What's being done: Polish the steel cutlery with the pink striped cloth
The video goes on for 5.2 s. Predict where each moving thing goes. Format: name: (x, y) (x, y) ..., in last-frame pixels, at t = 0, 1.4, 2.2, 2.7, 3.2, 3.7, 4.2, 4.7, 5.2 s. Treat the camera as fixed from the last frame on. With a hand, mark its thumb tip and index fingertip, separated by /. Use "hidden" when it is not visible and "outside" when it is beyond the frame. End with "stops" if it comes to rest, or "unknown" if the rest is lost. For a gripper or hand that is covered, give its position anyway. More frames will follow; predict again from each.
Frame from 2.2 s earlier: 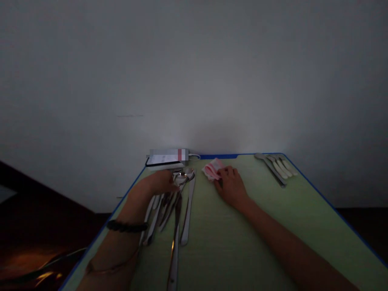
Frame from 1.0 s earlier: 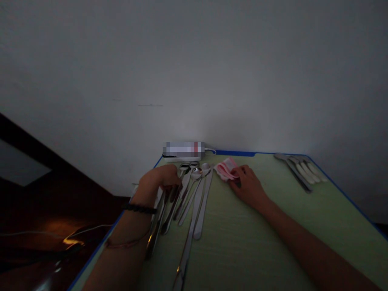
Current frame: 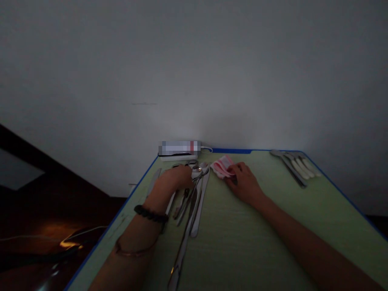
pink striped cloth: (222, 167) (223, 167) (222, 167) (221, 168) (222, 168) (236, 159) (242, 162) (250, 156) (248, 155)
long-handled steel spoon: (190, 195) (190, 195) (190, 195) (190, 195) (191, 195) (198, 190) (213, 187) (228, 187) (224, 193)
shorter steel spoon: (185, 193) (186, 189) (173, 177) (179, 190) (184, 188) stops
left hand: (192, 187)/(191, 185) (190, 182)/(186, 182) (180, 169)/(178, 173) (181, 182)/(176, 187) (198, 182)/(193, 183) (206, 178)/(201, 186) (221, 174)/(218, 182) (232, 179)/(238, 182) (234, 180)/(237, 185)
right hand: (228, 178)/(228, 171) (229, 179)/(229, 172) (228, 179)/(229, 172) (227, 179)/(228, 172) (227, 179)/(228, 172) (240, 161)/(242, 167) (254, 156)/(248, 158) (261, 156)/(253, 152) (259, 159)/(252, 157)

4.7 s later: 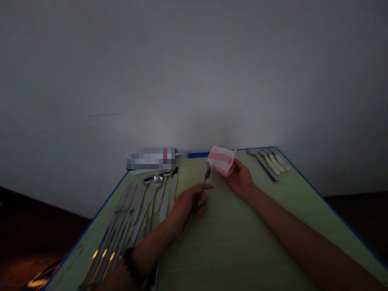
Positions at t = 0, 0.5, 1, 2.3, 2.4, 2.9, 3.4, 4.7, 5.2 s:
pink striped cloth: (222, 160) (220, 160) (207, 169) (214, 170) (212, 169) (206, 179) (224, 165) (215, 175) (230, 160)
long-handled steel spoon: (198, 197) (195, 204) (204, 211) (199, 207) (200, 208) (201, 211) (217, 200) (211, 199) (217, 193)
left hand: (203, 188)/(211, 189) (205, 188)/(210, 192) (212, 196)/(215, 200) (208, 190)/(212, 196) (210, 192)/(214, 198) (213, 197)/(215, 205) (217, 204)/(222, 210) (214, 198)/(218, 205) (215, 199)/(219, 208)
right hand: (232, 158)/(225, 156) (231, 163)/(224, 160) (211, 177)/(215, 170) (228, 160)/(225, 159) (230, 158)/(223, 158) (213, 178)/(209, 173) (230, 157)/(225, 161) (223, 166)/(219, 178) (234, 157)/(235, 156)

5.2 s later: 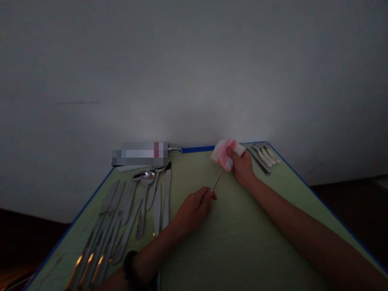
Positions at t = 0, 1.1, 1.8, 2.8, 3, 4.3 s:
long-handled steel spoon: (215, 186) (214, 185) (216, 181) (215, 181) (220, 184) (218, 173)
left hand: (213, 192)/(216, 201) (212, 192)/(216, 200) (212, 191)/(215, 199) (211, 189)/(216, 197) (217, 200)/(223, 201) (213, 193)/(210, 210)
right hand: (230, 151)/(231, 150) (231, 150)/(227, 153) (235, 147)/(232, 155) (230, 148)/(223, 155) (236, 142)/(229, 149) unknown

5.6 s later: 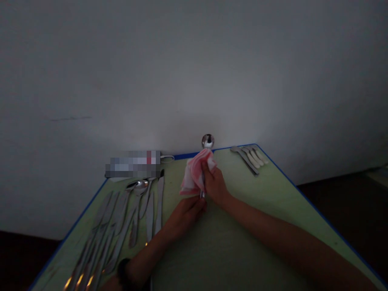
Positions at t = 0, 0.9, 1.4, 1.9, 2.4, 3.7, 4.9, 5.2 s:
pink striped cloth: (197, 173) (202, 186) (189, 182) (203, 178) (192, 180) (192, 181) (206, 183) (216, 181)
long-handled steel spoon: (204, 178) (180, 174) (167, 173) (177, 173) (171, 175) (171, 167) (179, 169) (184, 169)
left hand: (205, 199)/(202, 213) (165, 160)/(165, 187) (157, 165)/(157, 182) (154, 172)/(155, 180) (153, 179)/(155, 173) (158, 171)/(158, 170) (160, 174)/(159, 180) (149, 170)/(148, 190)
right hand: (203, 163)/(204, 177) (187, 178)/(198, 186) (185, 181)/(188, 185) (194, 177)/(202, 181) (188, 178)/(191, 181) (179, 170)/(175, 168) (182, 172)/(183, 175) (193, 168)/(201, 174)

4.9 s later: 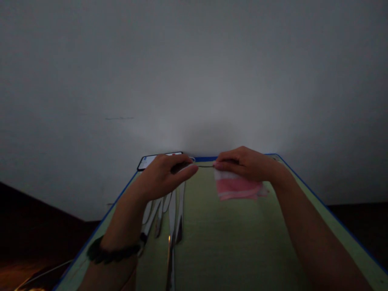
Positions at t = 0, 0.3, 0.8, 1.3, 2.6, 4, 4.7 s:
pink striped cloth: (238, 183) (247, 182) (227, 190) (216, 183) (225, 187) (232, 182) (227, 188)
left hand: (197, 169)/(192, 175) (185, 164)/(181, 183) (203, 166)/(195, 187) (203, 166)/(194, 187) (206, 167)/(196, 183) (197, 163)/(192, 180) (211, 166)/(204, 184)
right hand: (217, 168)/(215, 172) (226, 166)/(230, 174) (209, 175)/(207, 178) (208, 172)/(206, 172) (210, 172)/(212, 177) (217, 171)/(220, 175) (210, 174)/(209, 177)

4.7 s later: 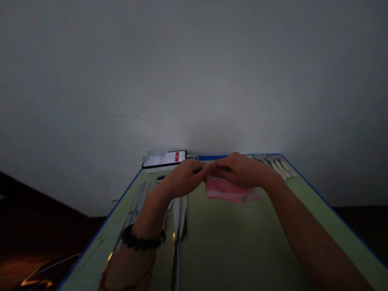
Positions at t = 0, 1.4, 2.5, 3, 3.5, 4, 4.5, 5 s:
pink striped cloth: (229, 188) (233, 186) (224, 187) (219, 180) (226, 185) (220, 181) (225, 195) (215, 189)
left hand: (214, 167)/(207, 183) (201, 168)/(195, 177) (209, 164)/(201, 184) (208, 163)/(201, 181) (208, 165)/(200, 182) (208, 163)/(200, 181) (209, 162)/(199, 181) (211, 163)/(202, 179)
right hand: (213, 174)/(211, 177) (217, 174)/(220, 179) (215, 179)/(215, 178) (217, 167)/(216, 175) (220, 176)/(216, 177) (213, 172)/(207, 174) (207, 180)/(204, 174) (208, 175)/(206, 175)

